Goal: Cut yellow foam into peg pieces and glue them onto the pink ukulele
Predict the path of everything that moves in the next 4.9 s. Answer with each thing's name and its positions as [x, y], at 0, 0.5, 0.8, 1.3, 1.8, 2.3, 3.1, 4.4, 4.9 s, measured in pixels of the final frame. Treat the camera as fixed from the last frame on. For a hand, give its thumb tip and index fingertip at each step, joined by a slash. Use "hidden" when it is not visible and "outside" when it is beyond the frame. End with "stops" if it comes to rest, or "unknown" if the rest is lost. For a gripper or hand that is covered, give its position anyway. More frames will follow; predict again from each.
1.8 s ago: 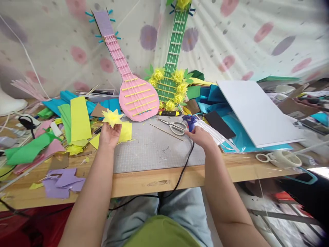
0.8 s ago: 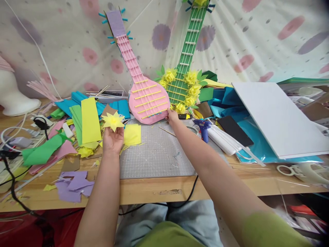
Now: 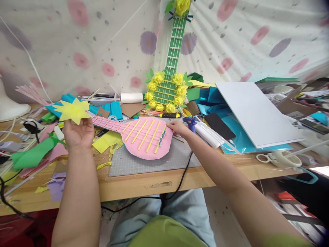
pink craft ukulele: [138, 134] [138, 136] [141, 137] [149, 138] [151, 139] stops
yellow paper flower: [73, 110] [68, 112] [59, 110] [79, 111] [83, 125] [85, 129] [87, 131] stops
left hand: [65, 115]/[72, 114] [59, 112]/[64, 114] [49, 110]/[57, 107] [74, 114]/[73, 104] [83, 126]/[85, 119] [88, 130]/[89, 124] [91, 134]/[91, 122] [83, 124]/[72, 116] [85, 125]/[70, 115]
right hand: [166, 124]/[169, 130] [121, 131]/[128, 119] [117, 133]/[123, 124] [129, 140]/[129, 130] [129, 143]/[130, 133] [129, 142]/[131, 133] [129, 143]/[131, 133] [129, 143]/[128, 129] [129, 144]/[128, 130]

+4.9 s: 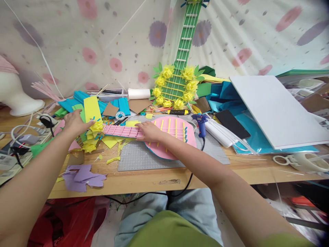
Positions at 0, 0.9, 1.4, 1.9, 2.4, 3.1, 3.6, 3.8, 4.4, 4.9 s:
pink craft ukulele: [159, 136] [160, 131] [160, 120] [157, 119] [162, 105] [153, 105] [150, 101] [138, 83] [139, 83] [139, 87]
yellow paper flower: [96, 126] [92, 101] [118, 56] [54, 104] [82, 120] outside [125, 3] outside [107, 11] [110, 18]
right hand: [136, 140]/[136, 126] [138, 128]/[137, 115] [144, 104]/[151, 89] [132, 123]/[126, 107] [143, 115]/[132, 104] [141, 77]/[148, 66] [146, 75]/[156, 68] [170, 100]/[174, 93] [176, 123]/[175, 122] [175, 125]/[174, 125]

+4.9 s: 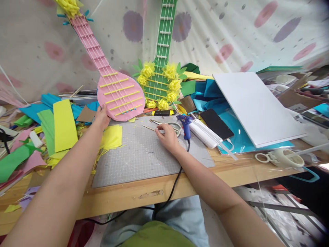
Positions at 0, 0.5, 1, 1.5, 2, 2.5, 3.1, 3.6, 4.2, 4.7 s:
single yellow paper square: hidden hidden hidden hidden [105, 136] [145, 143] [146, 141] [127, 136] hidden hidden
left hand: [105, 103]/[106, 100] [94, 105]/[98, 108] [105, 136]/[101, 128] [81, 131]/[83, 133] [77, 131]/[81, 136] [113, 136]/[105, 125] [114, 137]/[104, 128] [101, 131]/[98, 127] [96, 146]/[91, 140] unknown
right hand: [157, 130]/[157, 129] [158, 130]/[158, 131] [161, 131]/[162, 135] [121, 136]/[126, 129] [114, 133]/[115, 125] [151, 136]/[149, 129] [151, 134]/[149, 126] [131, 129]/[130, 121] [118, 131]/[113, 123] [134, 135]/[133, 130]

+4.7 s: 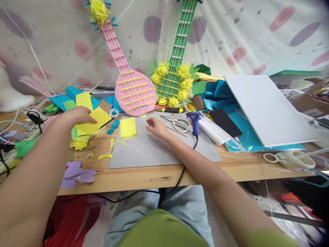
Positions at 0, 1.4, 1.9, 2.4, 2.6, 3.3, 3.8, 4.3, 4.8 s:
stack of yellow paper squares: [128, 128] [128, 128] [130, 127] [131, 127] [131, 124] [156, 119] [161, 124] stops
right hand: [146, 127]/[146, 122] [151, 129]/[154, 125] [152, 130]/[154, 127] [152, 130]/[153, 127] [152, 130]/[154, 126] [159, 123]/[161, 120] [163, 125]/[163, 121] [161, 122]/[162, 118] [161, 122]/[163, 120]

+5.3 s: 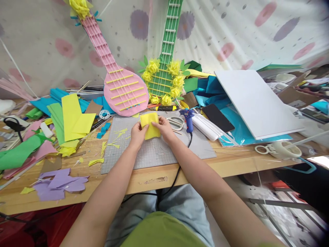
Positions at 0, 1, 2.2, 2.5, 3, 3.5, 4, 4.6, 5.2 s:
stack of yellow paper squares: [150, 126] [164, 116] [167, 114] [164, 114] [164, 115] [160, 117] stops
left hand: [150, 124]/[147, 123] [157, 125]/[150, 116] [156, 136]/[153, 127] [120, 131]/[117, 124] [156, 140]/[154, 131] [142, 142]/[142, 131] [123, 139]/[123, 134] [145, 140]/[144, 142] [145, 140]/[144, 142]
right hand: [152, 123]/[155, 120] [165, 116]/[168, 114] [168, 114]/[171, 111] [166, 114]/[168, 112] [166, 115]/[169, 113] [162, 118]/[166, 114] [160, 118]/[164, 115] stops

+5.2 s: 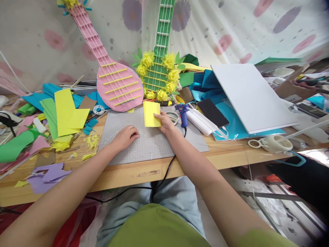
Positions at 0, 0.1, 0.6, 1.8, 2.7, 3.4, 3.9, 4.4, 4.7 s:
stack of yellow paper squares: [152, 114] [152, 114] [152, 114] [153, 114] [148, 117] [146, 121] [141, 121] [135, 118] [133, 120]
right hand: [154, 113]/[157, 111] [154, 113]/[157, 111] [154, 113]/[158, 111] [154, 115]/[158, 111] [150, 116]/[154, 112] [147, 119]/[152, 114] [144, 121]/[148, 115] [143, 121]/[144, 116] [142, 125]/[138, 122]

